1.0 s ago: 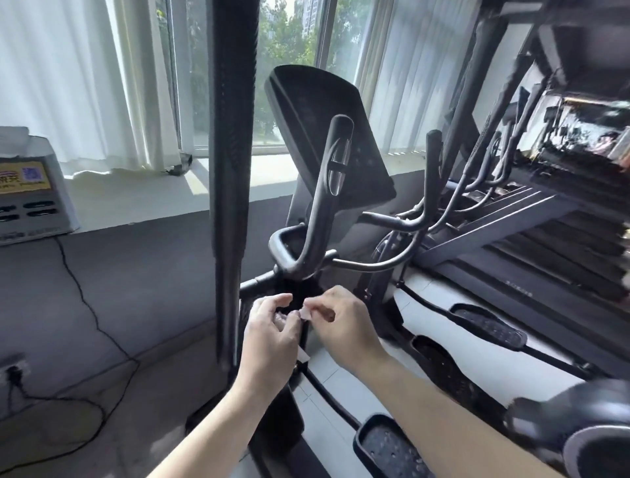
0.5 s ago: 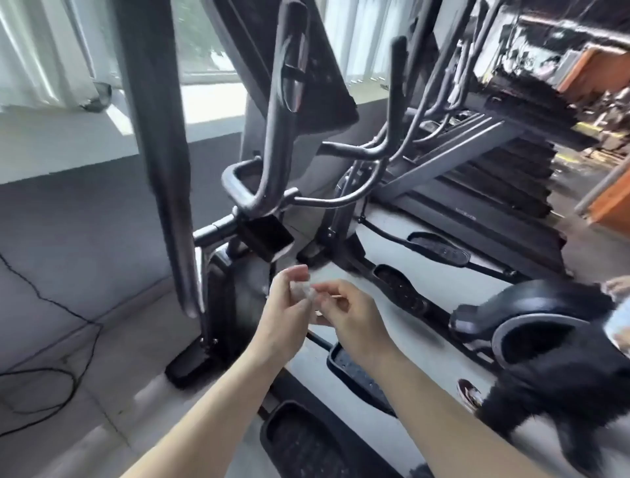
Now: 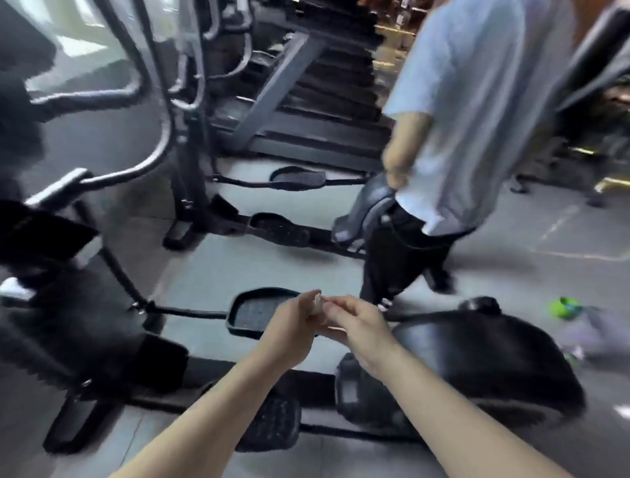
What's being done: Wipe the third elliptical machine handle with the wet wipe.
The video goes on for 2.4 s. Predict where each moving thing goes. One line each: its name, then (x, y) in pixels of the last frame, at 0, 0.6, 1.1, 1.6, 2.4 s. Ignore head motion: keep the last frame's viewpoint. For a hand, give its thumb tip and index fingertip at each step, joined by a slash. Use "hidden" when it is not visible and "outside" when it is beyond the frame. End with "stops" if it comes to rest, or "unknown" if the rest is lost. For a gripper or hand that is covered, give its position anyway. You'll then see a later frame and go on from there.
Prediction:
crumpled white wet wipe: (317, 305) outside outside outside outside
left hand: (321, 308)/(325, 306) outside outside outside outside
right hand: (324, 306)/(318, 308) outside outside outside outside

